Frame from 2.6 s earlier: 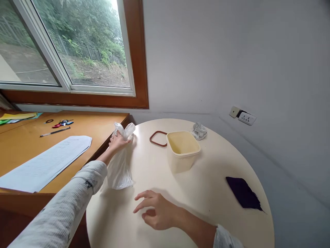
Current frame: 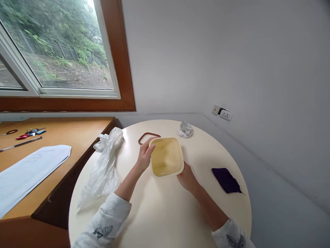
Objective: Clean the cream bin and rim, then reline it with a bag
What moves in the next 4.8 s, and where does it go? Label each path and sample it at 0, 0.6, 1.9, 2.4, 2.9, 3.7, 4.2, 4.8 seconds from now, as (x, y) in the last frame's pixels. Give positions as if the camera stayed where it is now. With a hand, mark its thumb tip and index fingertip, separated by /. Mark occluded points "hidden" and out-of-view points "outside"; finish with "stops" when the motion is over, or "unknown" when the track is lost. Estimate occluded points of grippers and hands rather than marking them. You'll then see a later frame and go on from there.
cream plastic bin: (167, 157) (168, 154) (166, 155) (165, 152) (164, 159) (167, 160) (172, 157) (174, 157)
purple cloth: (226, 180) (219, 171) (158, 161) (154, 154) (150, 166) (157, 177) (161, 170) (168, 172)
left hand: (156, 143)/(162, 140) (159, 140)/(166, 138) (158, 140)/(165, 137) (154, 140)/(161, 137) (151, 148)/(158, 143) (157, 149)/(164, 145) (163, 144)/(171, 142) (170, 143)/(176, 137)
right hand: (177, 169)/(171, 161) (221, 174)/(220, 174) (158, 153)/(156, 154) (158, 162)/(154, 158) (156, 170)/(154, 171) (161, 175)/(164, 181) (160, 168)/(167, 177) (171, 180)/(170, 176)

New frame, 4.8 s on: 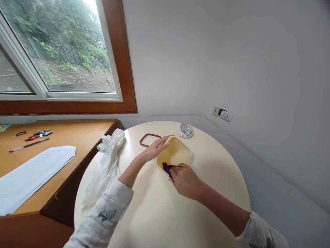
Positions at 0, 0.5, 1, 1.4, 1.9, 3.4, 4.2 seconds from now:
cream plastic bin: (174, 155) (164, 158) (165, 164) (166, 163) (165, 163) (171, 166) (170, 161)
purple cloth: (168, 169) (154, 173) (160, 172) (164, 171) (162, 183) hidden (174, 179)
left hand: (169, 142)/(176, 136) (152, 148)/(161, 142) (156, 153)/(165, 148) (158, 151)/(167, 148) (157, 149)/(166, 147) (169, 150)/(178, 147) (166, 144)/(175, 144)
right hand: (171, 178)/(170, 174) (153, 181)/(156, 182) unknown

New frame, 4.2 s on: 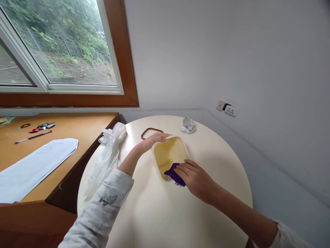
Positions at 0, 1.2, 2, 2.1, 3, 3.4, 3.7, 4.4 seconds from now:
cream plastic bin: (171, 156) (164, 154) (165, 157) (164, 156) (162, 152) (162, 152) (161, 151) (159, 149)
purple cloth: (175, 174) (163, 176) (159, 163) (163, 165) (193, 151) (184, 141) (176, 138) (151, 158)
left hand: (167, 140)/(177, 139) (157, 146)/(169, 136) (160, 146)/(173, 139) (160, 145)/(172, 138) (155, 141)/(167, 135) (159, 136)/(168, 132) unknown
right hand: (183, 177)/(173, 174) (171, 182)/(161, 181) (164, 169)/(165, 171) (170, 169)/(172, 171) (197, 145)/(200, 152) (187, 141)/(185, 143) (178, 142)/(172, 140) (156, 154)/(145, 157)

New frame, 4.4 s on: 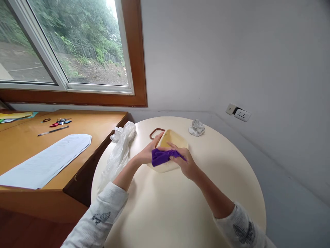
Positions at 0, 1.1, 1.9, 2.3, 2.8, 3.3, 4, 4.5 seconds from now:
cream plastic bin: (171, 149) (167, 151) (167, 155) (175, 154) (169, 154) (153, 151) (144, 144) (144, 142)
purple cloth: (164, 156) (187, 151) (178, 148) (187, 132) (165, 141) (186, 142) (163, 143) (166, 149)
brown square bin rim: (157, 134) (157, 134) (157, 134) (157, 134) (157, 134) (157, 134) (157, 134) (167, 129)
left hand: (168, 160)/(167, 132) (168, 159)/(161, 131) (176, 163)/(162, 134) (180, 172)/(165, 137) (178, 164)/(165, 137) (157, 156)/(136, 138) (149, 149)/(126, 138) (145, 147)/(130, 137)
right hand: (170, 154)/(159, 155) (189, 155)/(185, 147) (180, 144)/(173, 140) (186, 131)/(183, 133) (167, 135)/(164, 141) (191, 137)/(189, 135) (159, 147)/(159, 139) (169, 148)/(166, 146)

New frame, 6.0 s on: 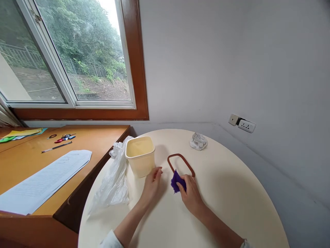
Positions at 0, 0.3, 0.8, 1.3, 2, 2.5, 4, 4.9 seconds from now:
purple cloth: (178, 183) (169, 194) (174, 196) (178, 198) (176, 201) (175, 204) stops
brown square bin rim: (181, 167) (170, 169) (171, 166) (169, 174) (169, 176) (166, 178) (162, 180) (160, 179)
left hand: (161, 169)/(163, 169) (166, 170)/(168, 176) (168, 172)/(168, 180) (164, 170)/(167, 176) (162, 170)/(164, 179) stops
right hand: (180, 183)/(179, 182) (172, 195)/(171, 193) (178, 196)/(174, 195) (182, 194)/(178, 194) (180, 199)/(177, 198) (179, 201)/(177, 201) stops

